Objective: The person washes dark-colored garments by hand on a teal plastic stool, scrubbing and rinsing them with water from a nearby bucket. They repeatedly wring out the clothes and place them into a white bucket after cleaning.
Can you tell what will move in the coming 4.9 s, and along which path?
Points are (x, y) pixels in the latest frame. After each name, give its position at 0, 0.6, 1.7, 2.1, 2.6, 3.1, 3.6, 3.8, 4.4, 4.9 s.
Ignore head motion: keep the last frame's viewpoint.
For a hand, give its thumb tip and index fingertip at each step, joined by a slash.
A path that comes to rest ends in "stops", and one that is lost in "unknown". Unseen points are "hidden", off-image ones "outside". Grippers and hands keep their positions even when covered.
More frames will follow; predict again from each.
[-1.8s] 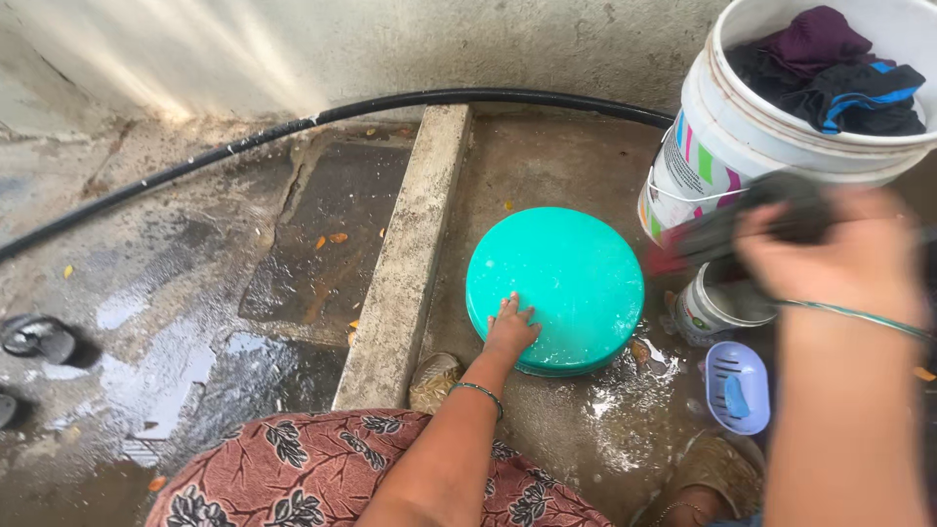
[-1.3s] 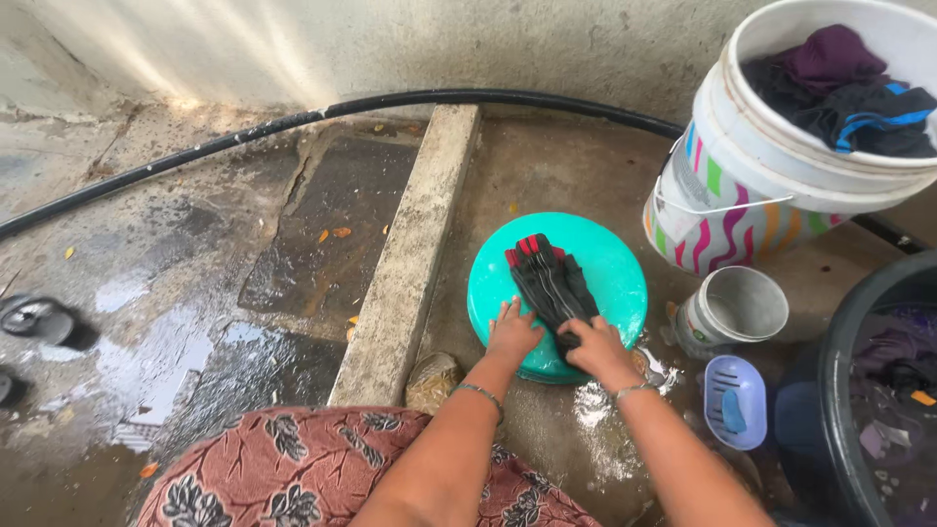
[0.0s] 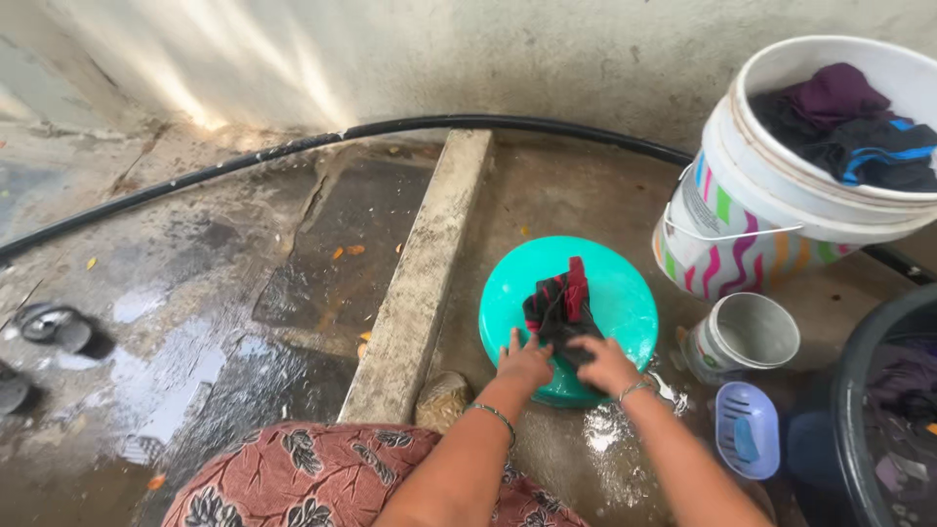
dark gray garment with red trim: (562, 310) (881, 235) (577, 311) (926, 245) (579, 305) (585, 305) (604, 297) (743, 261) (582, 308) (586, 304)
left hand: (550, 361)/(553, 335) (560, 362)/(558, 336) (557, 355)/(557, 336) (557, 351)/(556, 334) (562, 349)/(557, 334) (599, 326)/(581, 337) (588, 296)/(576, 309) (562, 293)/(551, 293) (555, 351)/(557, 339) (549, 336)/(552, 331)
right hand: (585, 362)/(580, 329) (726, 277)/(742, 242) (601, 345)/(602, 326) (891, 235)/(907, 216) (586, 362)/(626, 318) (594, 340)/(627, 336) (647, 288)/(638, 289) (836, 232)/(793, 224) (586, 338)/(587, 335) (800, 217)/(807, 208)

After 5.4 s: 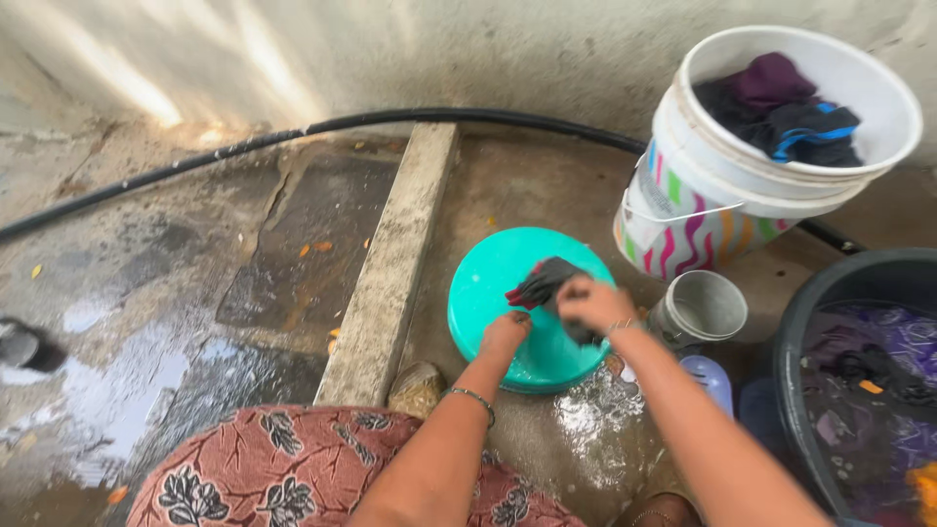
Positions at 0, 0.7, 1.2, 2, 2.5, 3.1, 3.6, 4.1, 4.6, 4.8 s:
dark gray garment with red trim: (556, 291) (783, 101) stops
black garment with neon green stripes: hidden outside outside outside outside outside outside (606, 206) (575, 281) (581, 282)
left hand: (528, 319)/(525, 317) (652, 282)/(654, 272) (752, 259)/(724, 241) (773, 285)/(759, 278) (808, 326)/(811, 317) (821, 350)/(821, 342) (876, 228)/(823, 127) (567, 151)/(573, 134) (572, 253)/(568, 231) (565, 255)/(567, 239)
right hand: (567, 314)/(567, 302) outside outside outside (912, 496)/(918, 473) outside outside (726, 131)/(748, 131) (616, 212)/(610, 219) (698, 282)/(710, 297)

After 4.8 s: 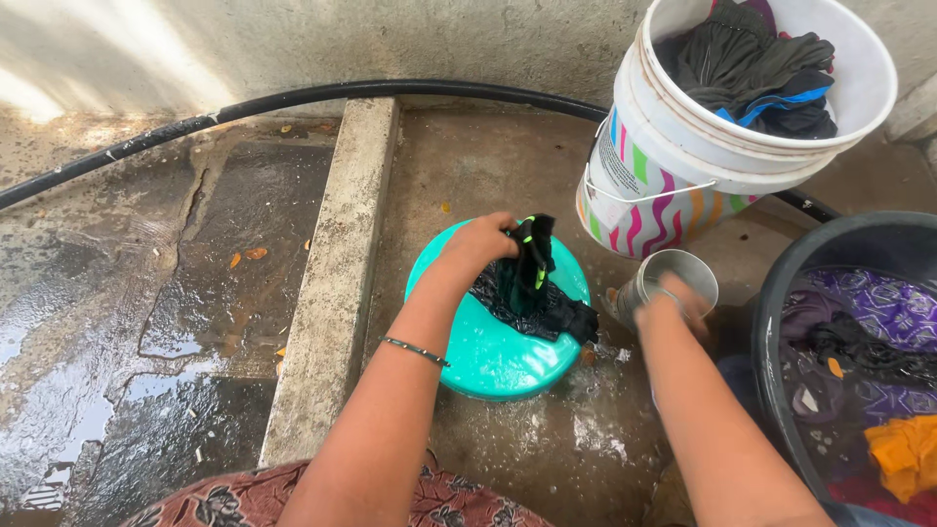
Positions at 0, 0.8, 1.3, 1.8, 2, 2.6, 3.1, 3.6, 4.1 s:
black garment with neon green stripes: (533, 285) (554, 285) (642, 265) (645, 273) (647, 277) (657, 288) (651, 281) stops
small white plastic pail: (668, 290) (710, 240) outside outside outside outside stops
left hand: (514, 251)/(516, 230) (567, 235)/(570, 219) (631, 189)/(632, 162) (636, 197)/(641, 171) (652, 210)/(657, 182) (689, 246)/(701, 217) (669, 217)/(677, 192) (663, 213)/(666, 186) (662, 217)/(666, 194)
right hand: (660, 262)/(673, 276) (768, 249)/(762, 258) outside outside outside outside outside outside outside

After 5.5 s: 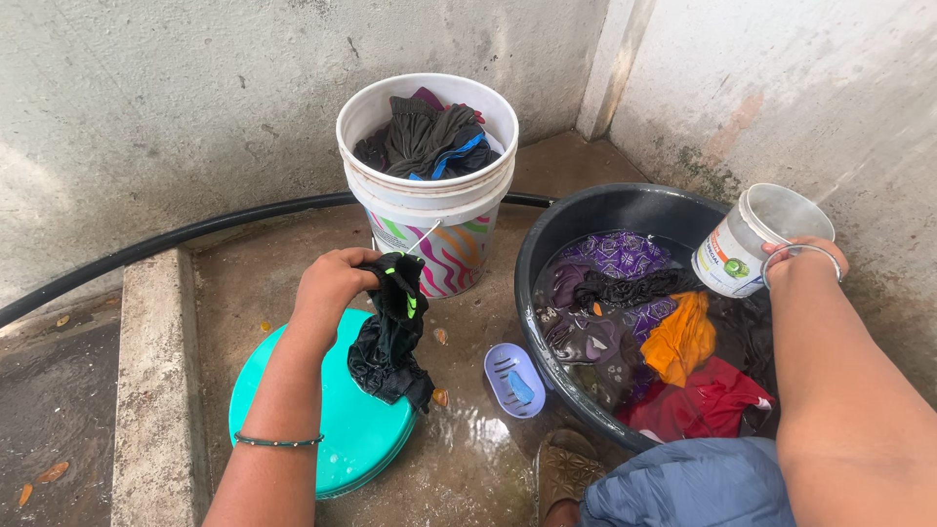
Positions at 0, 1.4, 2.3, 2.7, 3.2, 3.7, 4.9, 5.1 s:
black garment with neon green stripes: (391, 331) (389, 332) (388, 334) (387, 334) (376, 340) (343, 364) (135, 252) (284, 354)
small white plastic pail: (758, 242) (760, 261) (755, 268) (755, 272) (741, 260) (526, 273) (442, 311) (450, 316)
left hand: (380, 282)/(384, 263) (380, 283)/(386, 265) (379, 286)/(386, 267) (378, 287)/(385, 268) (366, 286)/(369, 267) (327, 304)/(321, 281) (162, 253)/(170, 214) (269, 350)/(293, 330)
right hand: (790, 249)/(795, 245) (793, 262)/(794, 262) (784, 270)/(785, 277) (792, 274)/(791, 277) (789, 247)/(787, 246) (566, 208)/(560, 185) (491, 296)/(496, 305) (505, 309)/(511, 321)

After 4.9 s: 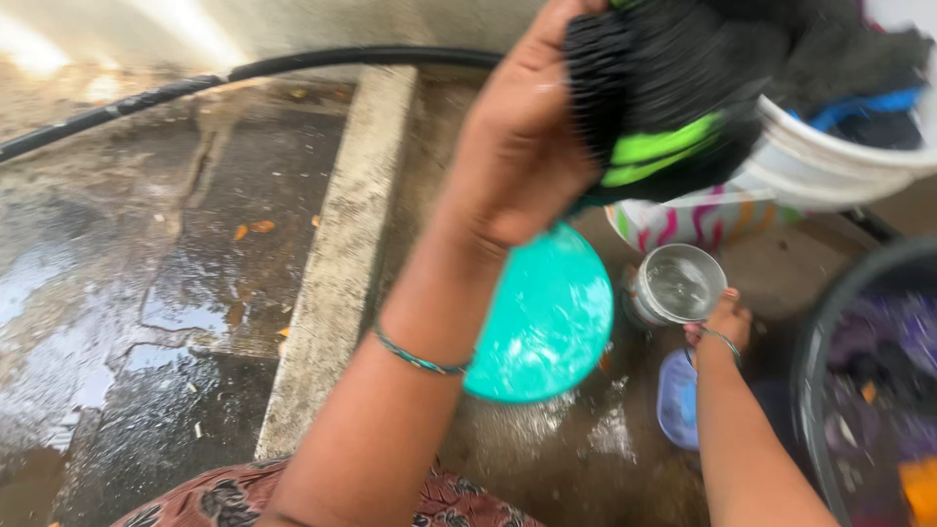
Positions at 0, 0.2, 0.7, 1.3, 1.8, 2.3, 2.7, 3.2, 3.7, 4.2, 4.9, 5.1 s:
black garment with neon green stripes: (666, 102) (578, 286) (541, 311) (533, 318) (501, 313) (501, 313) (504, 314) (497, 293) (498, 307) (510, 289) (617, 229) (614, 269)
blue soap bar: (685, 405) (685, 405) hidden hidden (624, 257) (603, 237) (574, 254) (544, 272) (518, 287) (574, 306) (662, 335) (681, 329)
left hand: (600, 105)/(641, 46) (541, 260)/(568, 248) (536, 322)/(521, 314) (525, 291)/(518, 268) (601, 281)/(579, 296) (659, 381)/(660, 384) (483, 305)/(462, 281) (475, 320)/(462, 288) (475, 322)/(466, 293) (491, 249)/(477, 242) (590, 208)/(602, 182) (551, 252)/(572, 228)
right hand: (720, 294)/(715, 304) (721, 314)/(716, 328) (683, 407)/(700, 379) (671, 394)/(685, 373) (628, 264)/(642, 236) (611, 215)/(619, 202) (523, 287)/(517, 275) (489, 283)/(490, 258) (507, 261)/(517, 231) (524, 297)/(518, 272) (672, 306)/(674, 288) (675, 305)/(683, 286)

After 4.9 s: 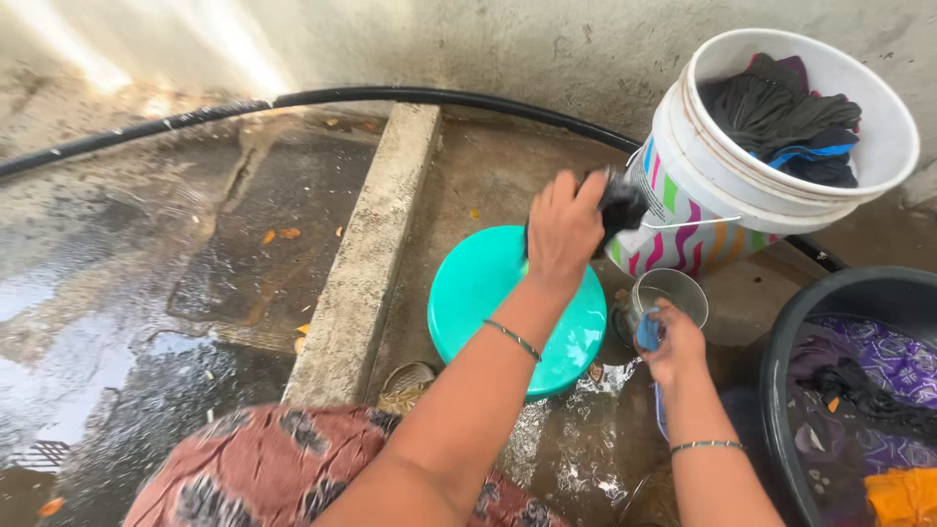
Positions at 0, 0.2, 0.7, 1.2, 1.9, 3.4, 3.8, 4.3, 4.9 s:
black garment with neon green stripes: (608, 209) (605, 234) (535, 298) (518, 280) (522, 282) (557, 212) (518, 301) (507, 279) (509, 274)
blue soap bar: (647, 332) (661, 324) (602, 320) (553, 316) hidden (684, 236) (626, 254) (567, 274) (511, 292)
left hand: (588, 207)/(598, 186) (555, 239)/(573, 218) (500, 319)/(491, 300) (493, 332)/(488, 301) (493, 279)/(470, 261) (434, 171)/(440, 166) (423, 314)/(409, 319) (484, 323)/(482, 295) (485, 324)/(484, 307)
right hand: (656, 312)/(659, 298) (659, 311)/(666, 296) (584, 309)/(579, 301) (549, 298)/(556, 281) (522, 322)/(524, 301) (644, 240)/(662, 235) (591, 357)/(583, 360) (501, 295)/(505, 263) (516, 273)/(523, 252)

